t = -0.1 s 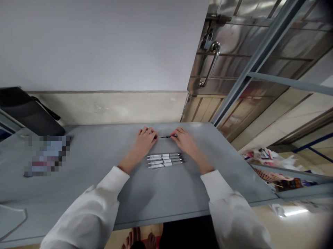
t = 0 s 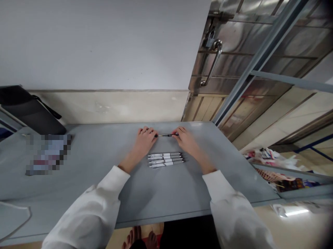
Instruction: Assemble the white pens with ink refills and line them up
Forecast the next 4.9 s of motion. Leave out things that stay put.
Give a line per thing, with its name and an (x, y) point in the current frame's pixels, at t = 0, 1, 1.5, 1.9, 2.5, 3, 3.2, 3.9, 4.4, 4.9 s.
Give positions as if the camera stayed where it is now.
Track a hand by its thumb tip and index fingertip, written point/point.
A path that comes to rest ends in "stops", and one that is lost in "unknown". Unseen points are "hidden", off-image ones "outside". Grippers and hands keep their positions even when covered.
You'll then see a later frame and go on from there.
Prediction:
black and clear click pen: (162, 135) (161, 134) (161, 134) (160, 135) (160, 136) (159, 135) (159, 135) (157, 135) (155, 132) (153, 130)
black pen grip section: (173, 134) (171, 134) (173, 133) (173, 134) (175, 135) (178, 135) (176, 134) (178, 129) (183, 126) (185, 126)
thin black ink refill: hidden hidden hidden hidden (164, 136) (165, 135) (165, 134) (166, 131) (170, 129) (168, 128)
left hand: (156, 137)/(157, 137) (154, 133)/(157, 138) (156, 134)/(157, 140) (156, 134)/(157, 141) (158, 134)/(158, 141) (158, 134)/(159, 141) (158, 133)/(159, 141) (158, 132)/(161, 138) (157, 132)/(159, 132) (155, 131)/(157, 130)
right hand: (173, 135)/(172, 136) (178, 139)/(170, 139) (171, 135)/(169, 135) (170, 135)/(170, 136) (169, 137)/(168, 136) (169, 134)/(169, 135) (169, 135)/(169, 134) (173, 130)/(171, 130) (179, 126)/(176, 126) (184, 124)/(181, 125)

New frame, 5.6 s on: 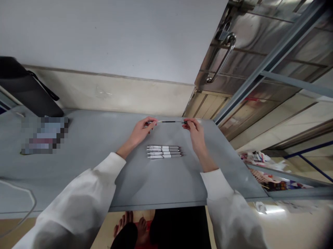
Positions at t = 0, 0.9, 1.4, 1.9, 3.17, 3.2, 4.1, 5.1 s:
black pen grip section: (187, 122) (178, 129) (185, 126) (185, 128) (188, 124) (189, 124) (182, 126) (183, 127)
thin black ink refill: (170, 122) (171, 124) (179, 119) (180, 120) (174, 120) (174, 120) (176, 118) (176, 118)
right hand: (188, 120)/(184, 122) (181, 121)/(178, 128) (190, 116)/(187, 126) (190, 116)/(189, 128) (182, 122)/(182, 121) (182, 123)/(182, 122) (183, 119)/(181, 123) (185, 119)/(183, 124)

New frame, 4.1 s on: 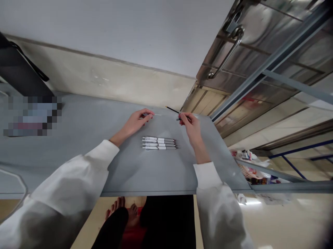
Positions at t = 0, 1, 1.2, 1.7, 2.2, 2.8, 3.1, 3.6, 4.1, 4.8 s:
black pen grip section: (180, 119) (180, 120) (181, 119) (182, 121) (184, 124) (182, 123) (179, 120) (181, 120) (184, 118) (179, 117)
thin black ink refill: (174, 111) (174, 111) (174, 111) (175, 112) (177, 115) (174, 116) (166, 116) stops
right hand: (182, 113)/(179, 117) (183, 112)/(180, 118) (180, 115)/(179, 115) (185, 111)/(181, 118) (189, 110)/(186, 123) (183, 112)/(180, 122) (173, 116)/(173, 119) (181, 114)/(178, 116) (182, 114)/(181, 113) (174, 116)/(175, 115)

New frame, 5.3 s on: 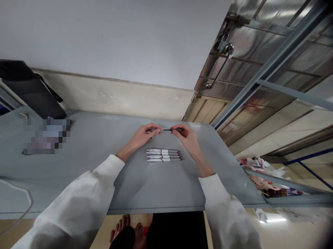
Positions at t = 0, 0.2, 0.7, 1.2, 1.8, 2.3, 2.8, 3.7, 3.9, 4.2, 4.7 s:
black and clear click pen: (158, 129) (158, 131) (160, 130) (160, 130) (160, 130) (160, 130) (161, 131) (156, 130) (157, 131) (178, 125) (187, 128)
black pen grip section: (177, 129) (179, 133) (175, 131) (174, 131) (174, 132) (174, 132) (174, 133) (152, 142) (152, 142) (171, 132) (178, 134)
right hand: (173, 130)/(173, 129) (174, 128)/(174, 130) (177, 127)/(173, 129) (176, 129)/(172, 129) (175, 128)/(172, 131) (175, 129)/(172, 129) (175, 128)/(171, 129) (165, 122)/(162, 123) (161, 120)/(160, 124) (187, 113)/(183, 118) (207, 110)/(196, 124)

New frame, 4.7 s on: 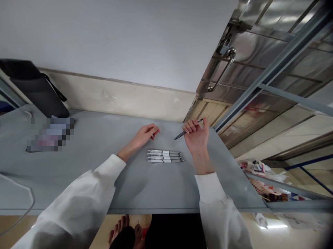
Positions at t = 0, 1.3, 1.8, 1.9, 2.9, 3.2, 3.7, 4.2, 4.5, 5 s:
black and clear click pen: (188, 129) (187, 130) (187, 129) (187, 129) (188, 127) (177, 127) (166, 128) (164, 143) (163, 147) (163, 148)
black pen grip section: (180, 136) (177, 134) (178, 134) (178, 134) (179, 134) (179, 135) (174, 131) (174, 144) (173, 149) (173, 149)
left hand: (159, 128)/(159, 134) (159, 128)/(159, 134) (159, 129)/(159, 134) (159, 129)/(159, 134) (160, 129)/(159, 135) (161, 128)/(161, 129) (159, 124)/(156, 127) (157, 143)/(156, 145) (156, 146)/(156, 148) (153, 144)/(154, 146)
right hand: (209, 112)/(197, 126) (204, 115)/(198, 126) (203, 115)/(198, 125) (204, 115)/(199, 125) (204, 114)/(194, 118) (176, 121)/(174, 120) (175, 125)/(171, 131) (173, 142)/(174, 145) (171, 148)/(172, 150) (175, 143)/(173, 147)

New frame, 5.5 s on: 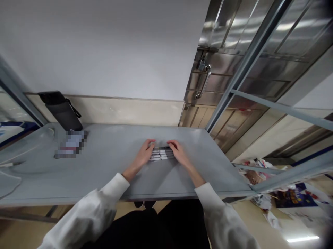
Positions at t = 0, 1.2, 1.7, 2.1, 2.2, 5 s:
black and clear click pen: (161, 148) (160, 145) (159, 139) (159, 138) stops
black pen grip section: (168, 148) (168, 146) (166, 138) stops
bunch of four white pens: (162, 155) (162, 151) (160, 143) stops
left hand: (154, 144)/(155, 142) (148, 140)/(152, 138) (148, 133)/(151, 131) stops
right hand: (170, 143)/(167, 144) (170, 141)/(166, 139) (167, 133)/(163, 132) stops

